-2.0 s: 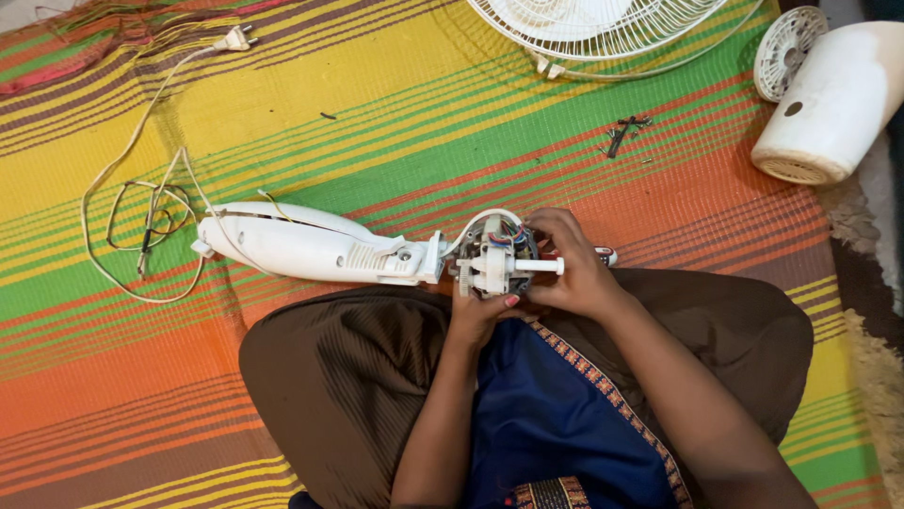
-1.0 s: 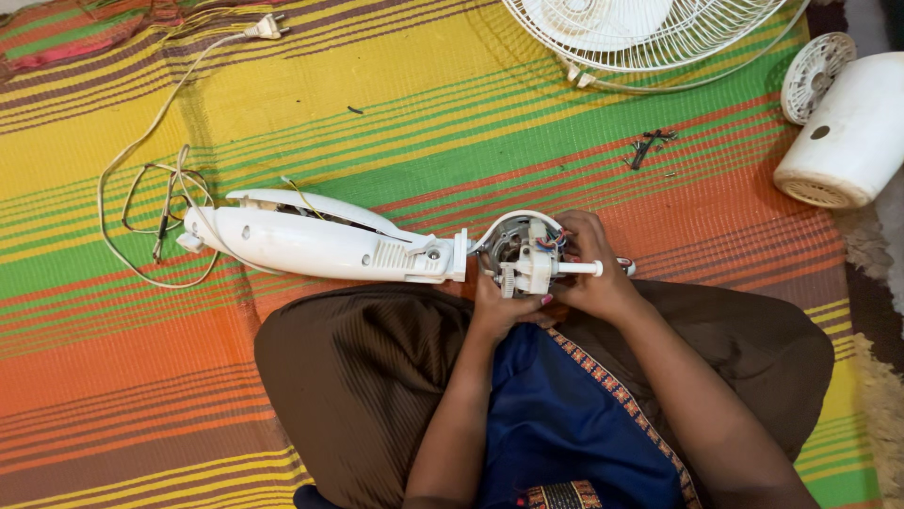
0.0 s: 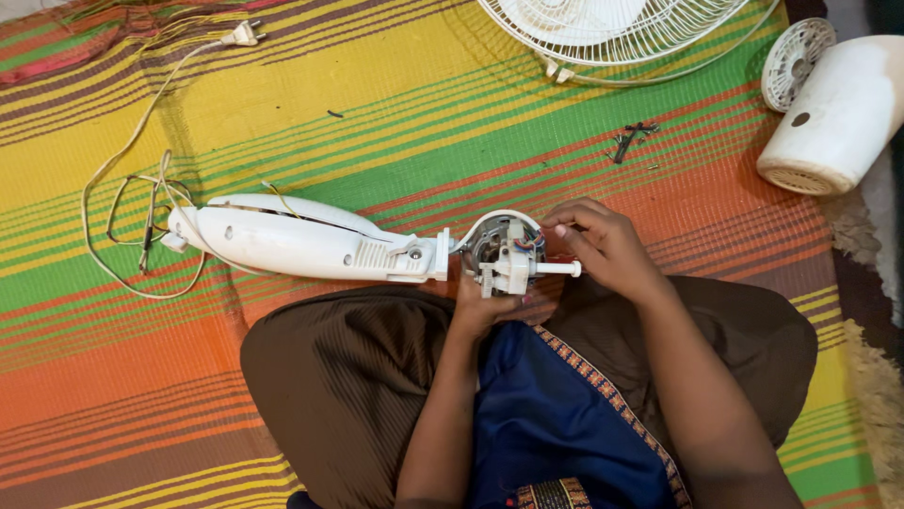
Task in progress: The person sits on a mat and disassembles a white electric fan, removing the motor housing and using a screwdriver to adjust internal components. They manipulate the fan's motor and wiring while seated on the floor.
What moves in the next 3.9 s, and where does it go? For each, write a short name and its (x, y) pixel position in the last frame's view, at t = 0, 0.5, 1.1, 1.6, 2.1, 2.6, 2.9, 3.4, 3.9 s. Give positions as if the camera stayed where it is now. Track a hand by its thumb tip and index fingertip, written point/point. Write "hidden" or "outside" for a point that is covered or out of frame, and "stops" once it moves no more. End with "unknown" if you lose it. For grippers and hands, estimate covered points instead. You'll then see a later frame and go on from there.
left hand: (521, 298)/(505, 253) (525, 296)/(508, 251) (531, 295)/(504, 247) (530, 290)/(502, 243) (533, 289)/(505, 241) (529, 287)/(504, 239) (529, 288)/(508, 241) (527, 287)/(504, 238) (512, 283)/(494, 237)
right hand: (557, 230)/(549, 223) (552, 270)/(538, 230) (551, 279)/(547, 240) (532, 295)/(543, 236) (521, 278)/(539, 230) (520, 276)/(538, 233) (523, 278)/(538, 235) (519, 284)/(535, 222) (594, 270)/(588, 199)

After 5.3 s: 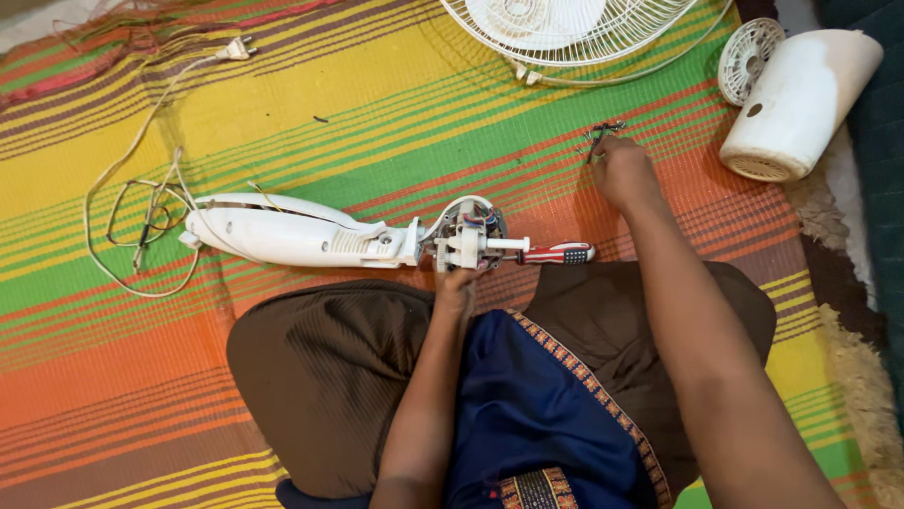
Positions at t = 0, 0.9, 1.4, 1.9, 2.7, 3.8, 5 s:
small metal screw: (599, 148) (490, 225) (490, 219) (509, 213) (495, 212) hidden hidden
right hand: (594, 155)/(597, 151) (497, 229)/(497, 219) (492, 228)/(497, 216) (493, 227)/(497, 216) (499, 223)/(494, 207) (483, 236)/(476, 204) (516, 242)/(496, 221)

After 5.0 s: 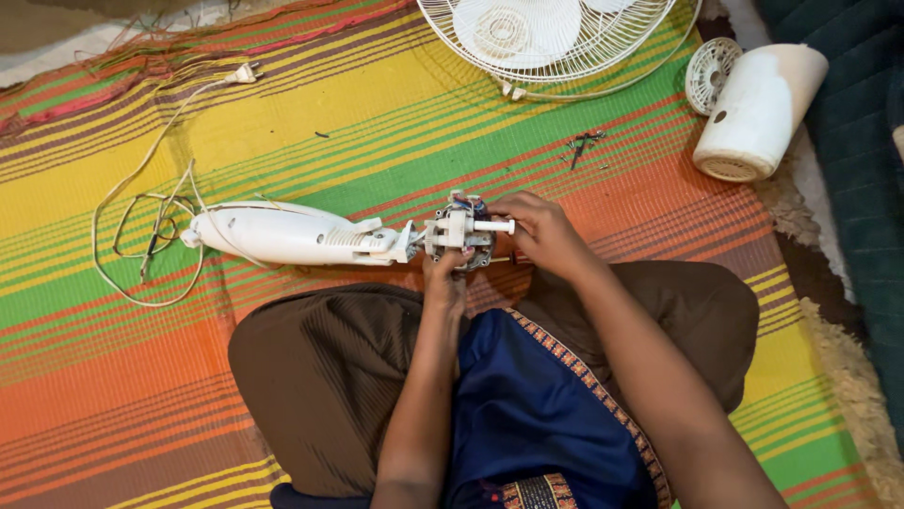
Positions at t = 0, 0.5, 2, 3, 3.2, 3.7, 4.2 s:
right hand: (509, 228)/(489, 207) (509, 226)/(502, 209) (506, 217)/(502, 207) (506, 230)/(508, 218) (502, 229)/(507, 218) (503, 229)/(500, 218) (493, 267)/(484, 246)

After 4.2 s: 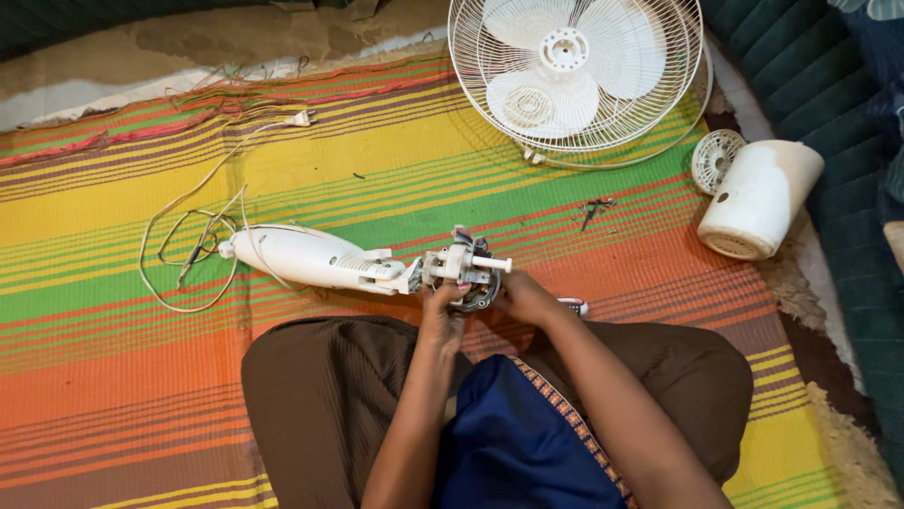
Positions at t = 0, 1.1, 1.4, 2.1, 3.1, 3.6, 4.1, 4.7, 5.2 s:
left hand: (461, 289)/(459, 258) (466, 282)/(472, 268) stops
right hand: (488, 302)/(481, 282) (508, 254)/(498, 241) (505, 259)/(502, 249) (507, 265)/(499, 254) stops

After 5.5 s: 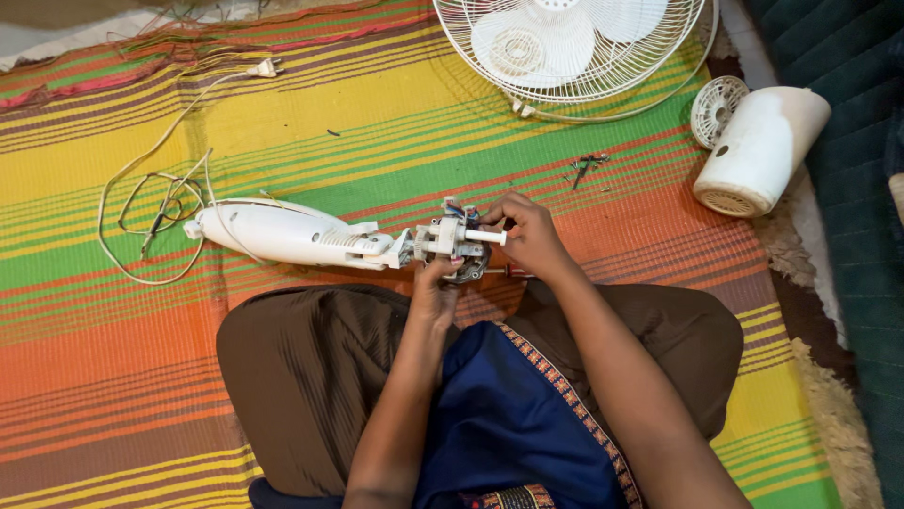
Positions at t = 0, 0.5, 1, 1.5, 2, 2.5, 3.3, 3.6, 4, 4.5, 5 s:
screwdriver with red, white and black handle: (516, 271) (516, 271) (522, 266) (594, 147) (549, 163) (542, 166) (541, 170) (536, 179) (528, 129) (514, 147) (514, 167)
left hand: (454, 263)/(451, 235) (453, 264)/(453, 238) (453, 267)/(453, 241) (457, 272)/(456, 243) (458, 277)/(456, 249) (461, 276)/(460, 249) (461, 277)/(455, 246) (462, 279)/(461, 250) stops
right hand: (483, 234)/(486, 223) (490, 234)/(488, 221) (524, 269)/(526, 258) (580, 174)/(615, 117) (547, 216)/(580, 140) (543, 224)/(568, 147) (542, 228)/(564, 155) (521, 238)/(558, 173) (510, 187)/(544, 108) (493, 186)/(517, 141) (506, 209)/(514, 174)

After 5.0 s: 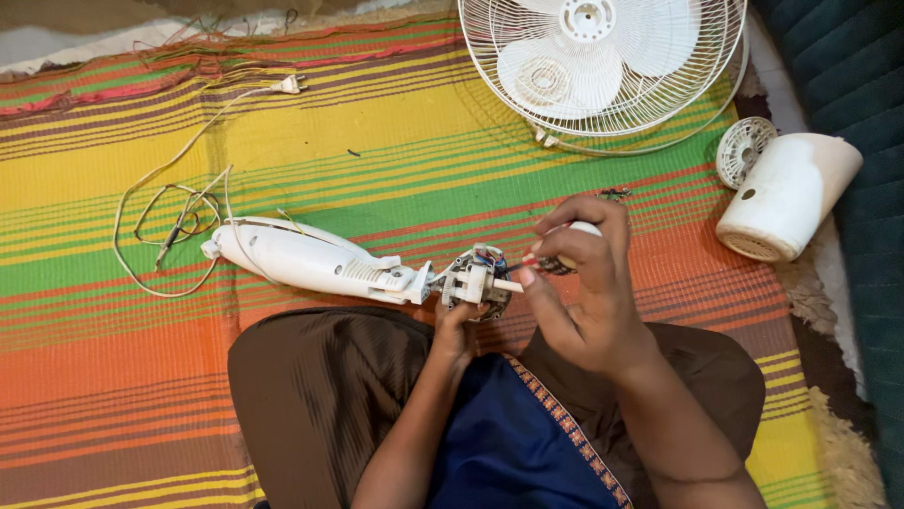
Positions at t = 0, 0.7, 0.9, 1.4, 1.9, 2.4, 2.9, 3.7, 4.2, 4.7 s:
screwdriver with red, white and black handle: (548, 256) (567, 260) (557, 279) (574, 273) (548, 265) (547, 267) (552, 272) (542, 279) (557, 273) (549, 258)
right hand: (530, 270)/(542, 243) (528, 250)/(570, 227) (564, 310)/(571, 262) (548, 258)/(604, 251) (544, 287)/(559, 235) (513, 271)/(533, 237) (531, 277)/(555, 249) (532, 300)/(541, 250) (519, 277)/(568, 243) (535, 276)/(562, 230)

